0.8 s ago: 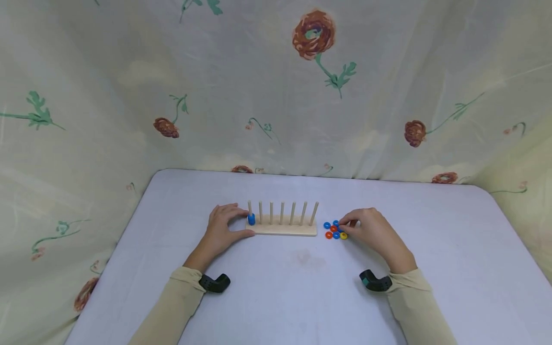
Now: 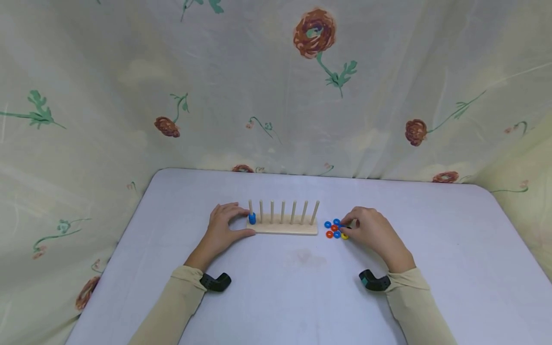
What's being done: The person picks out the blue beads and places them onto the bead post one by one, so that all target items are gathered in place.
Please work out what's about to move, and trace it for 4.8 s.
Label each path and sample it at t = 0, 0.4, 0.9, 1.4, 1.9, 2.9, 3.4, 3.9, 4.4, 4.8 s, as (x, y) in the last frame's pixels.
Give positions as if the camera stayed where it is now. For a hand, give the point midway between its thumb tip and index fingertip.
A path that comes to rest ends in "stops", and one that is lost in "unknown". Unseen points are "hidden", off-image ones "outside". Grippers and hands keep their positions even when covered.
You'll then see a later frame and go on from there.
blue ring bead: (342, 229) (342, 227) (343, 223) (340, 218) (337, 214) (288, 197) (265, 198) (251, 199) (250, 202) (252, 214)
right hand: (342, 225) (343, 225) (343, 222) (341, 218) (339, 214) (292, 197) (270, 198) (257, 198) stops

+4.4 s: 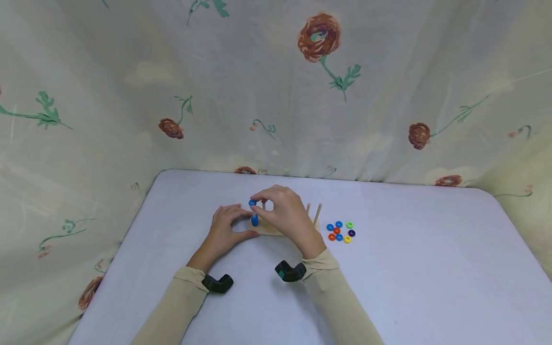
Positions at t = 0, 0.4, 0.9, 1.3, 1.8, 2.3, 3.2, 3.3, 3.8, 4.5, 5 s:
blue ring bead: (253, 203) (254, 216) stops
right hand: (258, 202) (258, 201) (260, 200) (272, 196) (304, 198) (330, 211) (340, 232) (340, 233) (341, 234) (341, 231) (341, 228)

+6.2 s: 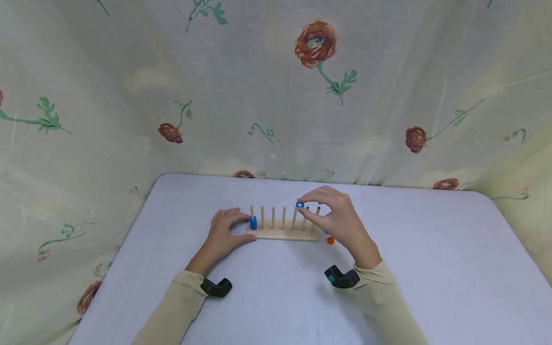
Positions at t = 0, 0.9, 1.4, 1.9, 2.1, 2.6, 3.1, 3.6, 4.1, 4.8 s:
blue ring bead: (300, 205) (253, 203) (251, 206) (252, 217) stops
right hand: (303, 205) (260, 202) (257, 203) (257, 202) (258, 201) (274, 197) (308, 196) (329, 209) (340, 223) (338, 225)

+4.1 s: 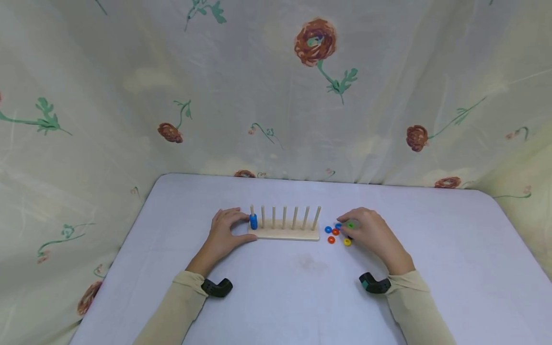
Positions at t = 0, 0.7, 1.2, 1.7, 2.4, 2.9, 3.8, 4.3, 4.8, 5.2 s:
blue ring bead: (338, 226) (338, 226) (339, 224) (339, 224) (340, 212) (319, 199) (256, 202) (252, 205) (253, 213) (253, 213)
right hand: (341, 222) (339, 225) (339, 223) (339, 222) (340, 212) (321, 199) (262, 200) (257, 204) stops

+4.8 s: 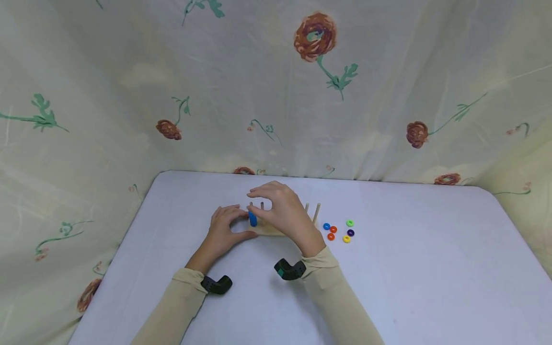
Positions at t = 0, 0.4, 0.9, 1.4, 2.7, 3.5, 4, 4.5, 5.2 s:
blue ring bead: (327, 226) (327, 226) (327, 226) (327, 226) (327, 226) (327, 223) (328, 219) (324, 199) (272, 198)
right hand: (256, 200) (256, 200) (270, 195) (313, 190) (329, 224) (329, 221) (330, 217) (326, 199) (277, 198)

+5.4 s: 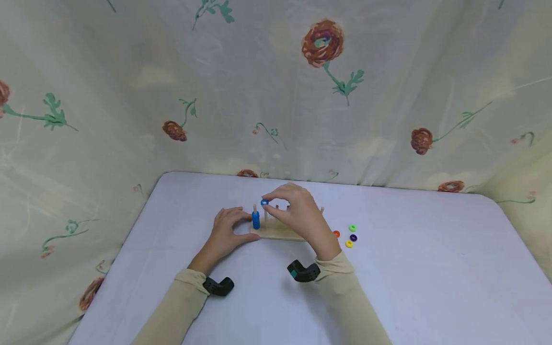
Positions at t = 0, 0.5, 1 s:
blue ring bead: (265, 202) (254, 205) (254, 212)

